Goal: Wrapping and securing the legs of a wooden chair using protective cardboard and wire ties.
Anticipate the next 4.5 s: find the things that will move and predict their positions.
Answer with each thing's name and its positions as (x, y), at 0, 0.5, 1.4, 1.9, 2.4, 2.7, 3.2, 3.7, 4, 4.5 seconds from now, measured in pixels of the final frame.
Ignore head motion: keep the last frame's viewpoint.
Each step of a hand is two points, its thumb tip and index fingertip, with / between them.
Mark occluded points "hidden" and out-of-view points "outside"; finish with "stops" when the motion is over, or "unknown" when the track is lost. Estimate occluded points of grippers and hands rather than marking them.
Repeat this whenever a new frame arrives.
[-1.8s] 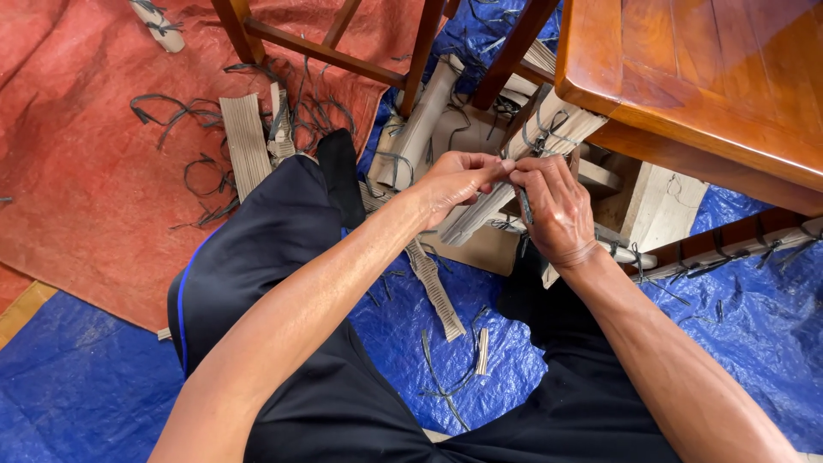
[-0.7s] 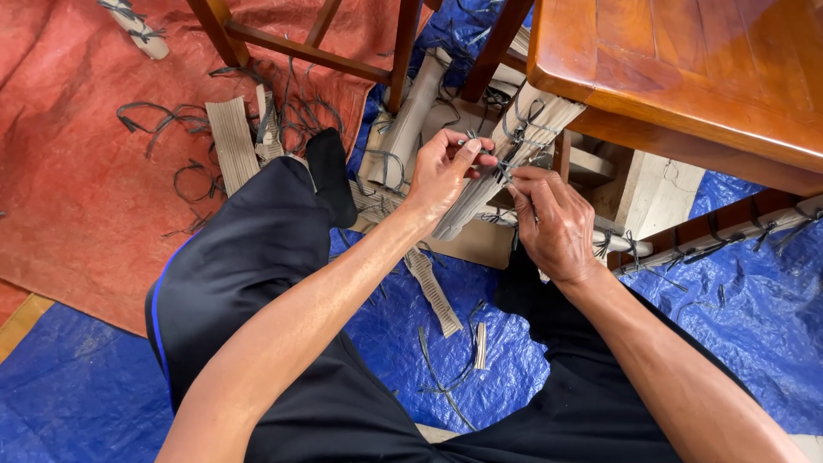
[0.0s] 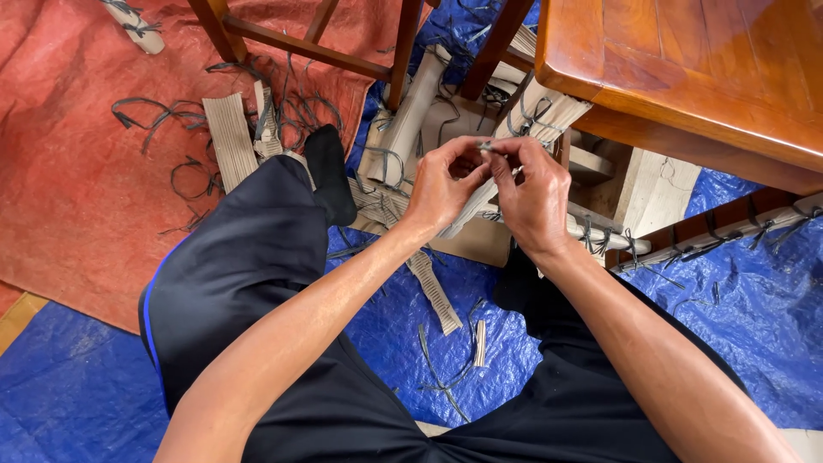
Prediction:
dark grey tie strip: (486, 149) (480, 154) (490, 157) (487, 172) (498, 170) (501, 168) (498, 163) (501, 177) stops
dark grey tie strip: hidden hidden hidden hidden hidden hidden hidden hidden (347, 252) (438, 246)
left hand: (493, 162)/(494, 146) (488, 161)/(488, 154) (481, 155)/(475, 161) (487, 166)/(494, 155) (496, 154)/(485, 159) (497, 157)/(491, 162) (480, 151)/(480, 154) (377, 248)/(376, 247) (357, 278)/(358, 268) (427, 257)/(429, 251)
right hand: (490, 152)/(501, 148) (495, 167)/(499, 157) (489, 167)/(486, 157) (497, 175)/(494, 164) (503, 175)/(507, 168) (507, 175)/(508, 168) (502, 181)/(508, 179) (502, 290)/(515, 259) (496, 294)/(504, 268) (473, 293)/(478, 291)

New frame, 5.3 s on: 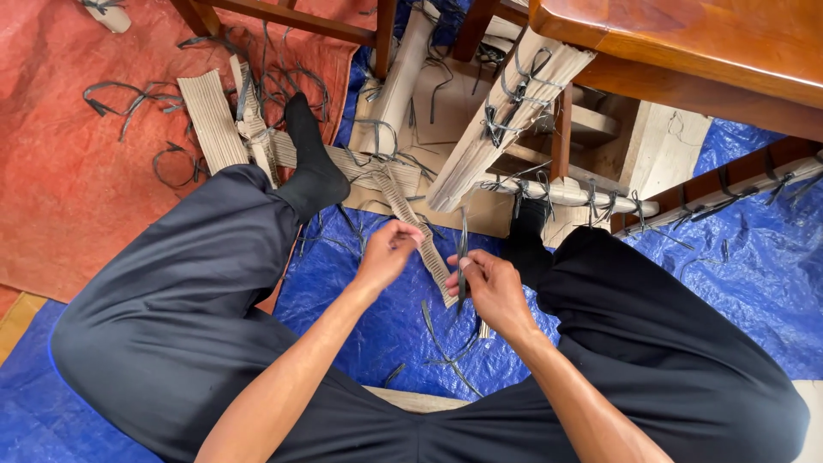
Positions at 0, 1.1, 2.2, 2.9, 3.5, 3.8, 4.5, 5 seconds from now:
dark grey tie strip: (463, 257) hidden (471, 178) (471, 181) (456, 172) (450, 170) (472, 162) (465, 156)
left hand: (417, 238)/(418, 235) (469, 91)/(482, 103) (449, 126)/(445, 132) (442, 154)/(438, 159) (465, 178)/(457, 180) (441, 137)/(457, 130) (470, 144)/(463, 162) (448, 124)/(444, 140)
right hand: (463, 260)/(450, 264) (504, 126)/(497, 108) (483, 164)/(489, 163) (495, 156)/(500, 152) (465, 170)/(459, 146) (464, 164)/(460, 154) (473, 163)/(477, 160) (483, 172)/(485, 177)

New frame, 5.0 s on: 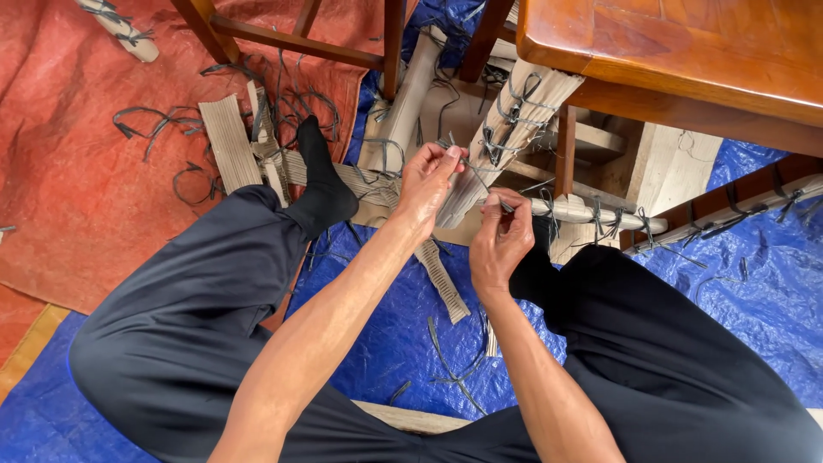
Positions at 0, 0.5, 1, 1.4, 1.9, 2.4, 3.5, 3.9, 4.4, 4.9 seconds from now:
narrow corrugated cardboard strip: (433, 264) (433, 264) (433, 264) (433, 264) (433, 264) (433, 264) (433, 264) (429, 255) (421, 241) (442, 263)
left hand: (458, 147)/(455, 163) (456, 147)/(455, 158) (463, 158)/(462, 155) (470, 170)/(466, 169) (469, 170)/(469, 180) (466, 173)/(465, 175) (461, 161)/(456, 153) (390, 221)/(389, 211) (377, 263)/(375, 253) (395, 254)/(398, 250)
right hand: (492, 195)/(494, 200) (486, 185)/(491, 186) (483, 185)/(487, 189) (487, 183)/(487, 189) (459, 189)/(455, 196) (474, 183)/(469, 184) (485, 180)/(474, 185) (459, 271)/(461, 270) (439, 288)/(442, 281) (406, 258)/(410, 233)

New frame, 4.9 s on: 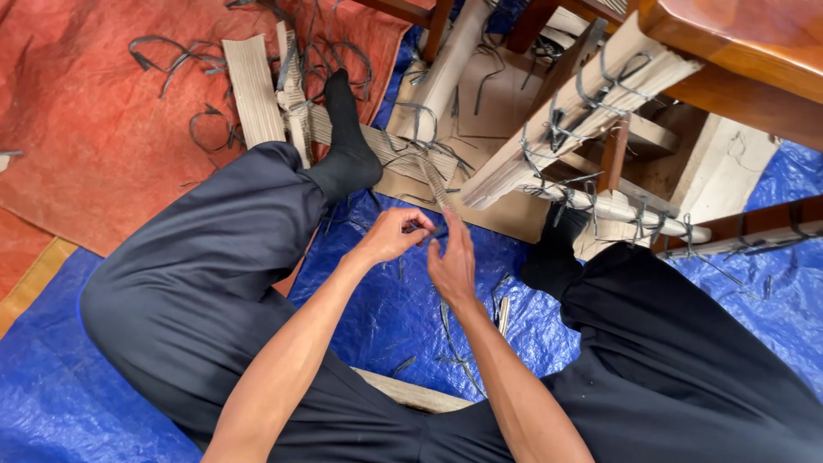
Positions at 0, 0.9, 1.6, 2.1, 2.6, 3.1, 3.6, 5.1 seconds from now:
dark grey tie strip: (431, 231) (554, 182) (525, 190) (529, 199) (528, 198) (523, 190) (526, 194) (533, 186)
left hand: (422, 230)/(425, 227) (524, 133)/(549, 112) (501, 179)/(496, 179) (511, 217)/(508, 215) (526, 203)/(521, 200) (513, 176)/(508, 176) (514, 176)/(511, 188) (517, 179)/(513, 175)
right hand: (437, 238)/(446, 212) (571, 161)/(565, 147) (542, 214)/(543, 190) (540, 202)/(543, 188) (518, 203)/(520, 181) (515, 199)/(518, 194) (516, 195)/(527, 194) (535, 196)/(525, 206)

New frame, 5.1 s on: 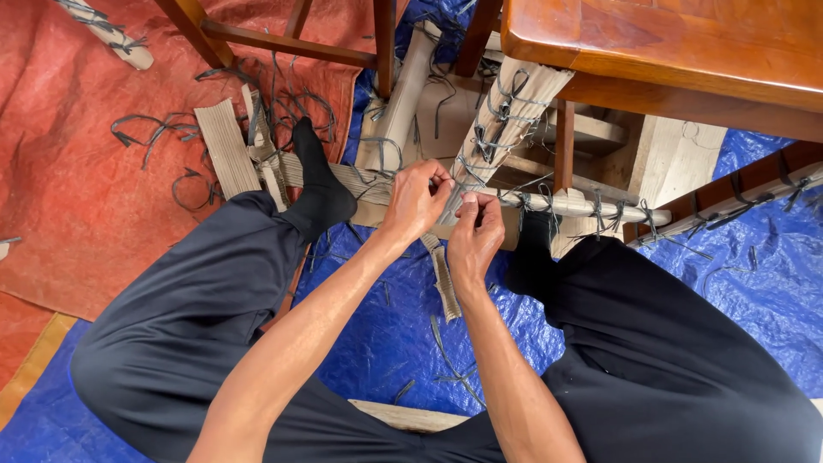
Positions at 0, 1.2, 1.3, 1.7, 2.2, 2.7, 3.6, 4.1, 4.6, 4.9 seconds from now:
dark grey tie strip: hidden hidden hidden hidden (391, 257) (392, 250) (438, 152) (437, 161) (442, 191) (432, 213)
left hand: (451, 183)/(447, 180) (449, 190)/(444, 184) (450, 192)/(448, 184) (442, 189)/(439, 186) (411, 192)/(411, 185) (398, 257)/(389, 238) (425, 170)/(438, 147) (445, 158)/(448, 155) (421, 171)/(421, 171) (415, 197)/(413, 196)
right hand: (469, 195)/(464, 206) (459, 194)/(453, 193) (461, 194)/(454, 193) (462, 196)/(450, 201) (476, 205)/(462, 210) (449, 241)/(443, 244) (540, 149)/(538, 143) (492, 172)/(490, 157) (474, 207)/(475, 203) (452, 219)/(449, 205)

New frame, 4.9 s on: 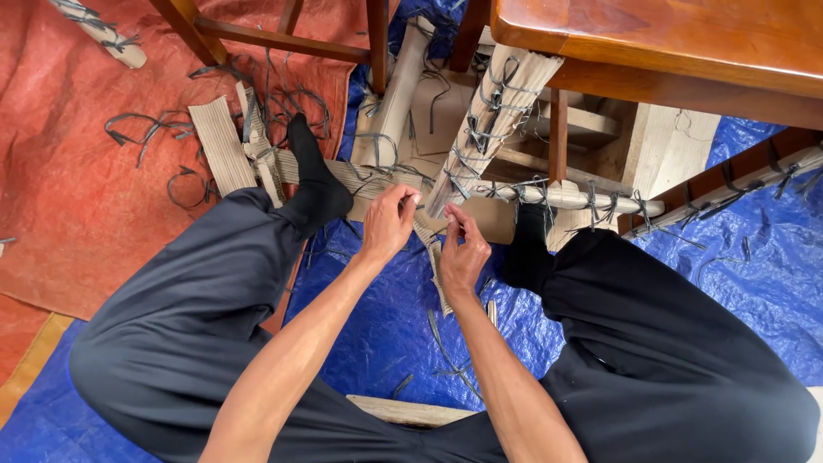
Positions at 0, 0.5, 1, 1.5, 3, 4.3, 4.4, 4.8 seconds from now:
dark grey tie strip: (433, 212) (430, 216) (433, 215) (445, 202) (440, 191) (444, 207) (443, 205) (446, 199)
left hand: (417, 196)/(414, 195) (418, 205)/(417, 202) (430, 226)/(429, 224) (435, 199)/(441, 195) (426, 167)/(425, 175) (442, 198)/(441, 197) (441, 196)/(439, 194) (442, 198)/(439, 190)
right hand: (454, 219)/(451, 204) (447, 214)/(447, 202) (442, 208)/(438, 194) (444, 212)/(440, 198) (452, 201)/(448, 208) (450, 206)/(445, 210) (449, 206)/(443, 208) (455, 197)/(446, 205)

